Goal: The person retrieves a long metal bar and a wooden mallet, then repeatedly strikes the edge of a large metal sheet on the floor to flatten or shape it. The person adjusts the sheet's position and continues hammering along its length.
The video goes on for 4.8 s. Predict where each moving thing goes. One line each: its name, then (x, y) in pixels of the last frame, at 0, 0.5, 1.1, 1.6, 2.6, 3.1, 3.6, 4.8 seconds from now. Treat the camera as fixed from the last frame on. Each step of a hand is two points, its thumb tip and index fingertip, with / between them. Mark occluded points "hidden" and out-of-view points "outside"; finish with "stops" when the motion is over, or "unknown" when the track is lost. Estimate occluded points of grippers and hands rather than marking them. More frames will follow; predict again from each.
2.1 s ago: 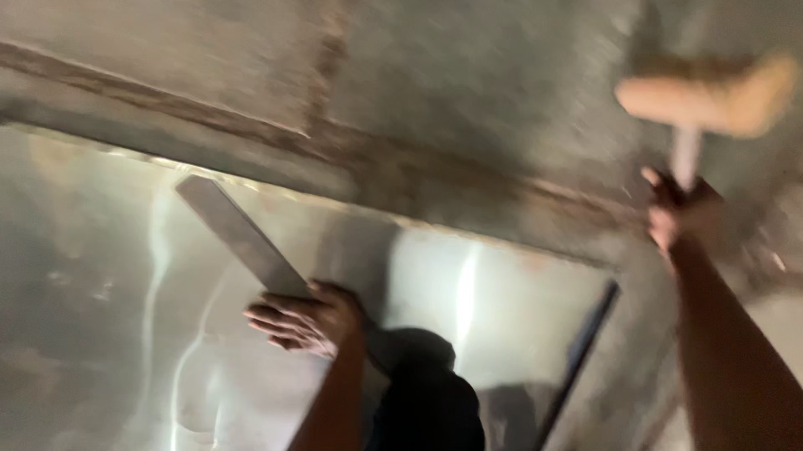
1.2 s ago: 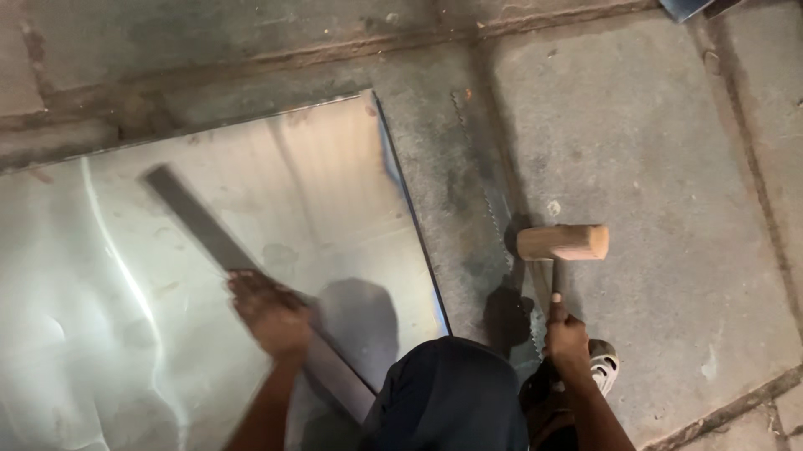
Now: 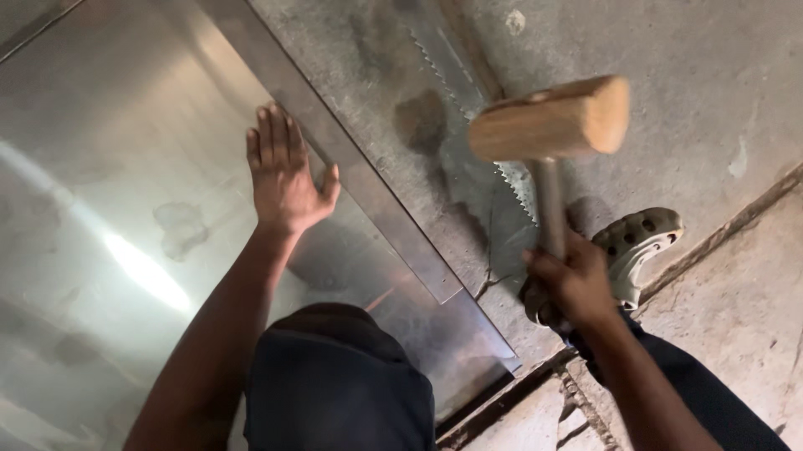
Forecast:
wooden mallet: (547, 140) (646, 258) (478, 238) (618, 157) (397, 116) (414, 17) outside outside
long flat metal bar: (329, 140) (341, 170) (349, 176) (334, 143) (301, 92) (321, 117) (320, 114) (318, 109)
left hand: (337, 172)/(290, 121) (376, 224)/(322, 163) (373, 223)/(318, 161) (376, 217)/(322, 154) (348, 178)/(289, 99) (328, 154)/(261, 70) (326, 137)/(264, 71) (319, 135)/(269, 75)
right hand: (535, 259)/(544, 264) (552, 356)/(548, 350) (483, 339)/(489, 337) (495, 271)/(494, 281) (420, 191)/(421, 194) (406, 144)/(407, 155) (365, 66)/(371, 78) (335, 75)/(348, 83)

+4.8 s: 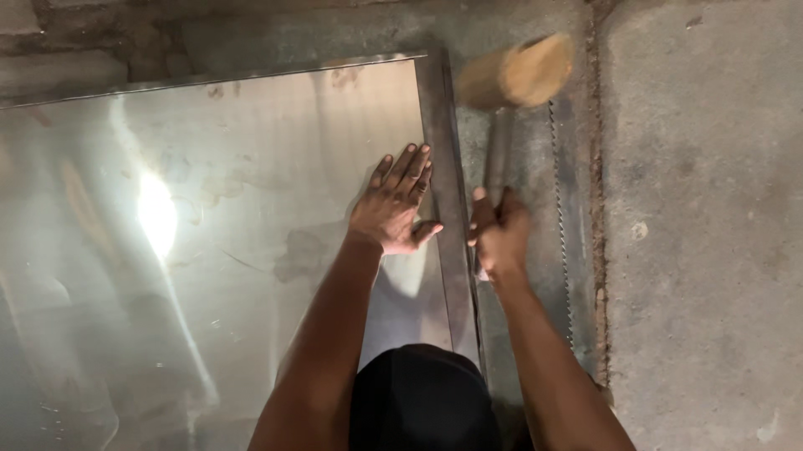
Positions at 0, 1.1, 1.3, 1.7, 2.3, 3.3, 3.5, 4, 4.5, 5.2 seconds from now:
wooden mallet: (511, 90) (562, 210) (572, 215) (555, 292) (622, 391) outside outside (552, 412) (496, 326) (576, 271)
long flat metal bar: (448, 207) (454, 226) (454, 229) (454, 239) (453, 275) (451, 271) (451, 283) (450, 267) (449, 239) (452, 240)
left hand: (437, 227)/(425, 162) (437, 221)/(430, 158) (438, 221)/(431, 156) (437, 216)/(429, 152) (443, 295)/(431, 229) (433, 293)/(420, 228) (434, 293)/(422, 231) (437, 294)/(424, 234) (442, 295)/(431, 232) (441, 290)/(429, 229)
right hand: (482, 194)/(484, 201) (501, 278)/(495, 294) (495, 305)/(491, 317) (496, 345)/(492, 361) (513, 419)/(504, 423) outside outside outside (488, 403)/(490, 410) (540, 357)/(534, 364)

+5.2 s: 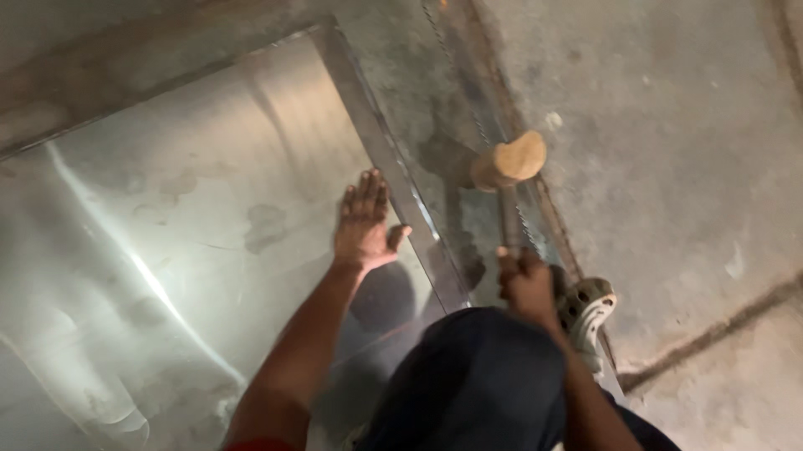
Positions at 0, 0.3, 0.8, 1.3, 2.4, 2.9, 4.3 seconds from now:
wooden mallet: (508, 175) (593, 272) (571, 272) (599, 314) (612, 262) (612, 266) (536, 361)
long flat metal bar: (389, 175) (399, 187) (399, 187) (399, 187) (432, 262) (396, 302) (457, 318)
left hand: (404, 229)/(377, 181) (486, 253)/(482, 202) (490, 275)/(475, 219) (468, 293)/(460, 243) (499, 289)/(485, 235) (423, 325)/(395, 298) (460, 350)/(428, 293)
right hand: (502, 256)/(503, 267) (600, 331)/(604, 350) (598, 339)/(609, 354) (580, 367)/(583, 384) (582, 318)/(587, 332) (583, 316)/(585, 326) (531, 441)/(536, 434)

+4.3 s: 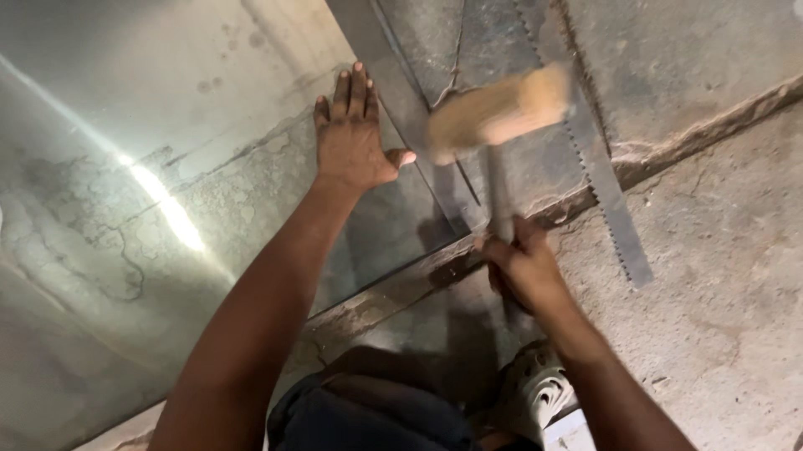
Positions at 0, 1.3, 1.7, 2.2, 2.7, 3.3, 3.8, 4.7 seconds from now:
wooden mallet: (497, 132) (311, 35) outside outside outside (261, 54) (308, 6) (570, 116)
long flat metal bar: (395, 94) (352, 30) (351, 28) (357, 33) (348, 11) (353, 11) (366, 42) (389, 71)
left hand: (413, 157)/(367, 81) (406, 167)/(389, 104) (406, 163)/(387, 100) (402, 164)/(380, 106) (410, 163)/(385, 107) (403, 155)/(385, 102) (409, 159)/(384, 99) (419, 154)/(374, 86)
right hand: (489, 237)/(497, 231) (369, 126)/(353, 64) (343, 71)/(342, 5) (339, 34)/outside (295, 55)/outside (331, 123)/(326, 60) (359, 110)/(379, 51) (524, 236)/(520, 226)

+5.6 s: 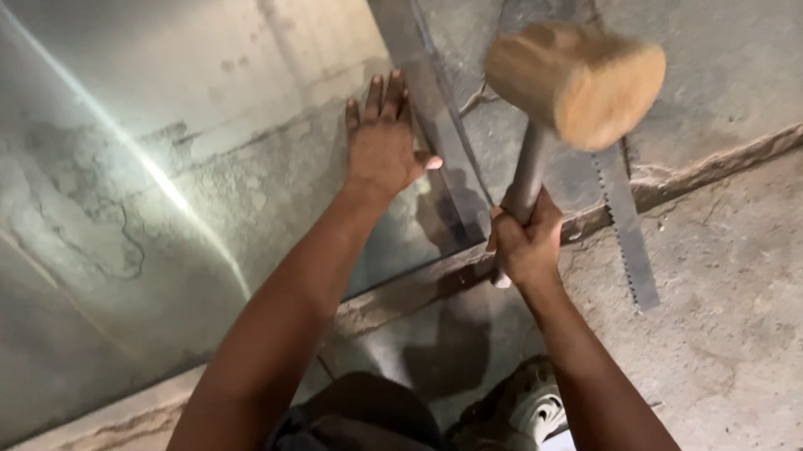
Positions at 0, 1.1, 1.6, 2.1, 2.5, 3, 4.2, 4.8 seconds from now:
wooden mallet: (565, 103) (574, 222) (546, 207) (552, 150) (599, 145) (586, 150) (540, 250) (525, 226)
long flat metal bar: (427, 94) (448, 151) (442, 127) (438, 118) (430, 97) (384, 60) (307, 209) (307, 209)
left hand: (438, 166)/(404, 88) (434, 161)/(404, 91) (437, 161)/(407, 84) (440, 164)/(406, 84) (531, 132)/(529, 58) (437, 165)/(426, 95) (344, 103)/(325, 54) (322, 108)/(306, 44)
right hand: (496, 207)/(501, 204) (516, 299)/(520, 295) (512, 284)/(515, 280) (510, 241)/(513, 237) (539, 214)/(536, 220) (529, 216)/(525, 223) (498, 283)/(501, 287) (491, 270)/(491, 278)

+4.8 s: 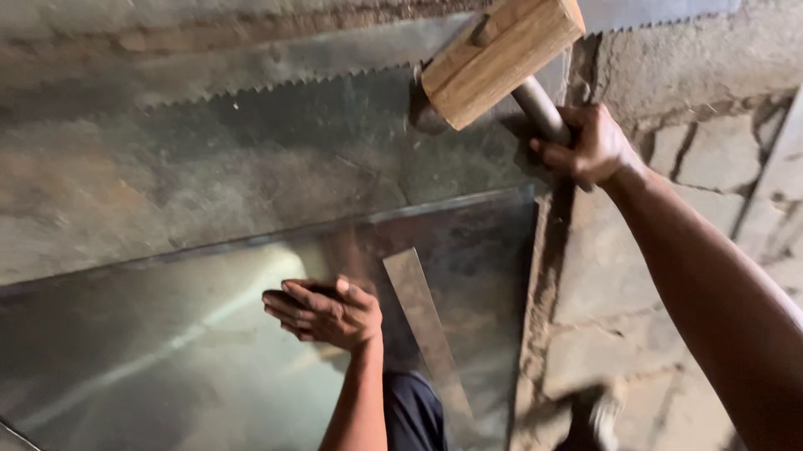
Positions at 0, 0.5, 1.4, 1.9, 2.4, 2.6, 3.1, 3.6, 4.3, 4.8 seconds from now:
wooden mallet: (508, 69) (561, 220) (627, 255) (632, 260) (523, 369) (604, 426) (536, 372) (659, 399) (634, 319) (626, 255)
long flat metal bar: (429, 338) (429, 338) (483, 320) (495, 319) (486, 322) (490, 329) (491, 327) (498, 328) (498, 320) (502, 328)
left hand: (337, 278)/(281, 282) (293, 242)/(235, 250) (466, 296)/(458, 267) (471, 280)/(458, 250) (463, 292)/(463, 245) (466, 296)/(466, 244) (472, 297)/(468, 242) (467, 291)/(472, 250) (465, 292)/(472, 254) (473, 301)/(472, 261)
right hand: (540, 144)/(548, 137) (533, 175)/(536, 171) (580, 288)/(574, 292) (582, 294)/(578, 299) (506, 440)/(508, 425) outside (508, 433)/(513, 433) (553, 418)/(556, 415) (544, 357)/(553, 358) (537, 314)/(542, 312)

